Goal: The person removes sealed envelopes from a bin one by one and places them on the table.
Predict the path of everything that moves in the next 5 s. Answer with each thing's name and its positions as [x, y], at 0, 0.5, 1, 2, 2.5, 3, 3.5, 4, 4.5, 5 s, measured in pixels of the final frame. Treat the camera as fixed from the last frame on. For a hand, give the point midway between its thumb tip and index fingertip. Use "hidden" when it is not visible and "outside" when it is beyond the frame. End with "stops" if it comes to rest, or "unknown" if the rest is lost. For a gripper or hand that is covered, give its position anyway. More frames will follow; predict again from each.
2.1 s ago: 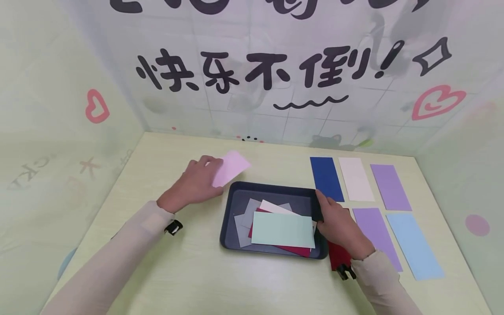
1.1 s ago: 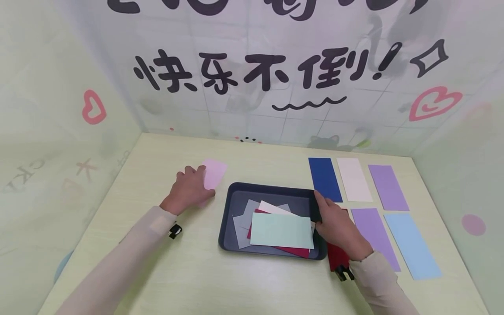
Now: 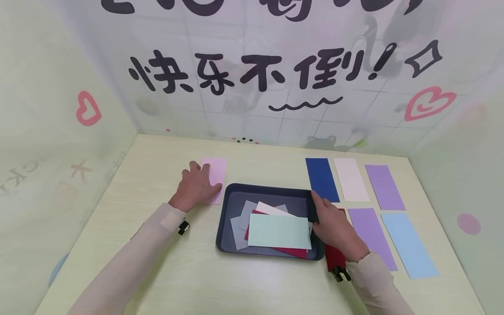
mint green envelope: [280, 231] [280, 231] [280, 231] [283, 231] [282, 228] [279, 221] [266, 199] [236, 178] [195, 167] [181, 169]
left hand: [206, 176] [226, 175] [258, 206] [267, 231] [269, 230] [264, 226] [251, 204] [219, 185] [182, 174] [169, 175]

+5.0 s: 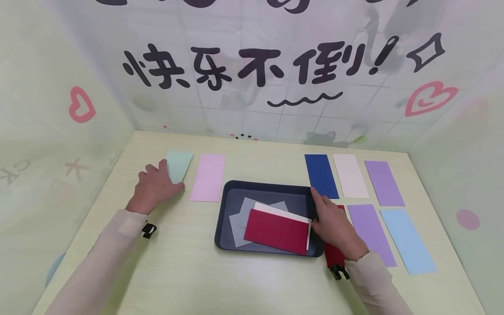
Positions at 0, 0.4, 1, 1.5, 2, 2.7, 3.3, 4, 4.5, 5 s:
dark red envelope: [276, 231] [276, 231] [276, 231] [276, 231] [278, 233] [281, 232] [279, 229] [269, 201] [230, 173] [185, 162]
left hand: [166, 173] [167, 175] [190, 171] [241, 194] [265, 227] [266, 234] [265, 231] [252, 206] [215, 182] [172, 171]

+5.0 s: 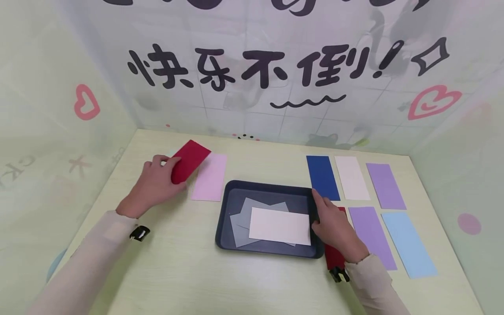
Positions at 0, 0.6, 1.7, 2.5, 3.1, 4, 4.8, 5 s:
dark red envelope: [187, 162] [150, 163] [139, 171] stops
off-white envelope: [280, 226] [280, 226] [280, 226] [280, 226] [281, 227] [278, 220] [250, 206] [243, 205]
left hand: [175, 171] [142, 173] [177, 171] [257, 209] [266, 225] [263, 220] [232, 210] [224, 211]

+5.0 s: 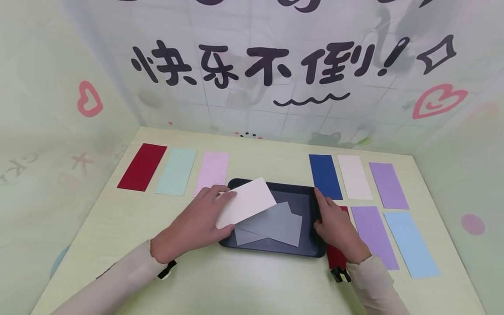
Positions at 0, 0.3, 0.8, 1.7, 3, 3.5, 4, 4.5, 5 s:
off-white envelope: [246, 203] [234, 204] [208, 216] [199, 232] [192, 264] stops
left hand: [227, 209] [216, 212] [196, 224] [189, 242] [234, 217] [263, 216] [263, 221] [264, 220] [267, 215]

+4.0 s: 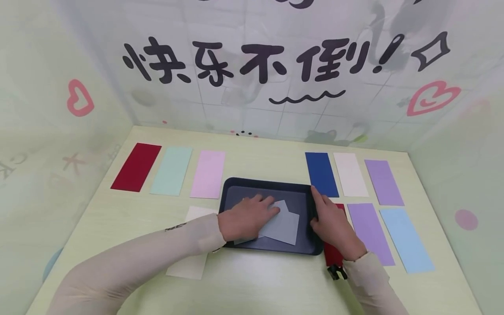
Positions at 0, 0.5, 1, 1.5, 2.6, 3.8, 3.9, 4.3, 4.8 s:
gray envelope: [274, 223] [274, 222] [275, 214] [274, 203] [245, 202] [223, 208] [221, 209] [210, 212] [197, 215]
left hand: [259, 220] [261, 219] [264, 214] [261, 206] [232, 209] [213, 216] [211, 217] [201, 219] [190, 222]

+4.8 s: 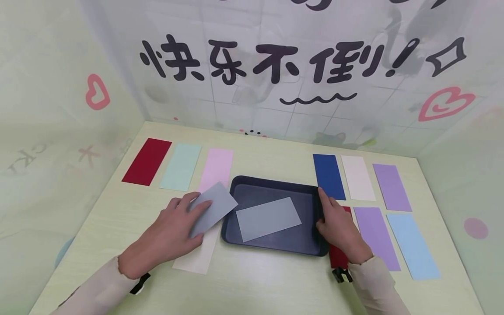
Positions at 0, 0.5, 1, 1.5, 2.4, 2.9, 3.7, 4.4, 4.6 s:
gray envelope: [209, 208] [191, 210] [174, 215] [163, 217] [166, 215] stops
gray envelope: [269, 220] [269, 220] [269, 220] [269, 220] [269, 220] [269, 220] [280, 213] stops
left hand: [199, 217] [181, 218] [166, 224] [157, 225] [192, 209] [235, 205] [269, 219] [265, 221] [265, 220]

